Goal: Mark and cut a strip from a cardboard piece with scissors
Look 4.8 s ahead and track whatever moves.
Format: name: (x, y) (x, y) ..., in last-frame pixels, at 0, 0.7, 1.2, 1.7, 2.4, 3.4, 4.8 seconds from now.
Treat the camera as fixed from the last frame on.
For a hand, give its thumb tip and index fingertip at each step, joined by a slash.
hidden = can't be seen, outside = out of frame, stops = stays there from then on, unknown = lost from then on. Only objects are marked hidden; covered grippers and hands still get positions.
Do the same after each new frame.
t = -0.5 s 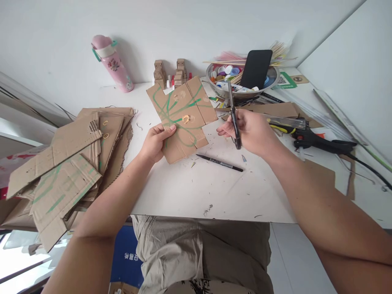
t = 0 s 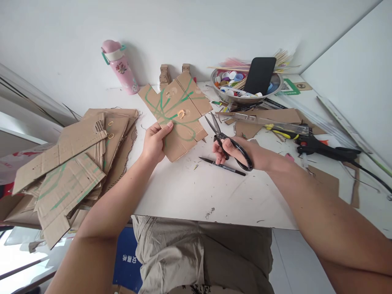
large cardboard piece with green lines: (176, 114) (186, 119) (188, 115) (186, 113) (182, 114) (180, 128) hidden
black-handled scissors: (222, 139) (220, 138) (219, 139) (219, 138) (216, 135) (215, 144) (250, 114)
left hand: (176, 119)/(166, 127) (189, 125)/(180, 128) (186, 128)/(182, 128) (184, 128)/(182, 127) (183, 128)/(179, 128) (184, 131)/(182, 124) unknown
right hand: (221, 139)/(218, 156) (220, 139)/(222, 154) (201, 147)/(221, 148) (200, 145)/(222, 152) (197, 141)/(208, 156) (191, 147)/(220, 157) (220, 116)/(241, 131)

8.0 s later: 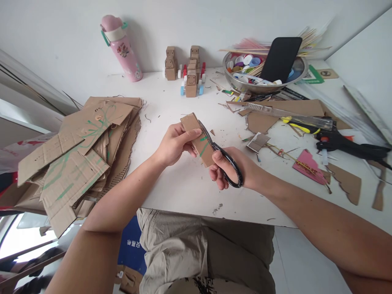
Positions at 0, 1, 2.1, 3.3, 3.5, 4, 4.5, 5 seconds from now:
black-handled scissors: (215, 148) (217, 147) (218, 143) (255, 115) (233, 132) (220, 139) stops
cardboard strip with green and red printed back: (199, 140) (204, 147) (188, 125) (216, 146) (202, 129) (186, 117) (185, 117) (191, 121)
left hand: (212, 133)/(197, 140) (220, 143)/(202, 146) (190, 116)/(184, 124) (224, 160)/(211, 152) (216, 136)/(201, 136) (195, 120)/(185, 122) (196, 119)/(184, 123) (206, 126)/(182, 131)
right hand: (209, 150)/(212, 171) (210, 148)/(206, 169) (217, 153)/(226, 151) (214, 125)/(232, 133) (220, 145)/(224, 148) (199, 153)/(224, 147) (199, 153)/(222, 147) (202, 148)/(220, 147)

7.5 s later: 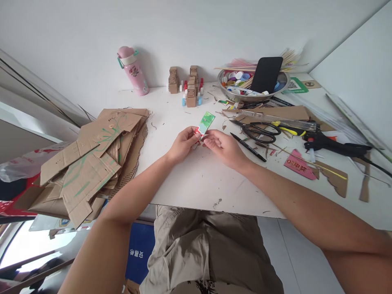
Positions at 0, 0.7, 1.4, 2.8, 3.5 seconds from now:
cardboard strip with green and red printed back: (203, 128) (211, 133) (199, 130) (202, 130) (205, 135)
left hand: (206, 131)/(198, 135) (194, 121)/(190, 121) (204, 121)/(193, 129) (204, 123)/(196, 128) (207, 129)/(199, 130)
right hand: (197, 138)/(196, 136) (201, 136)/(213, 139) (200, 125)/(207, 134) (206, 123)/(205, 126) (202, 130)/(206, 128)

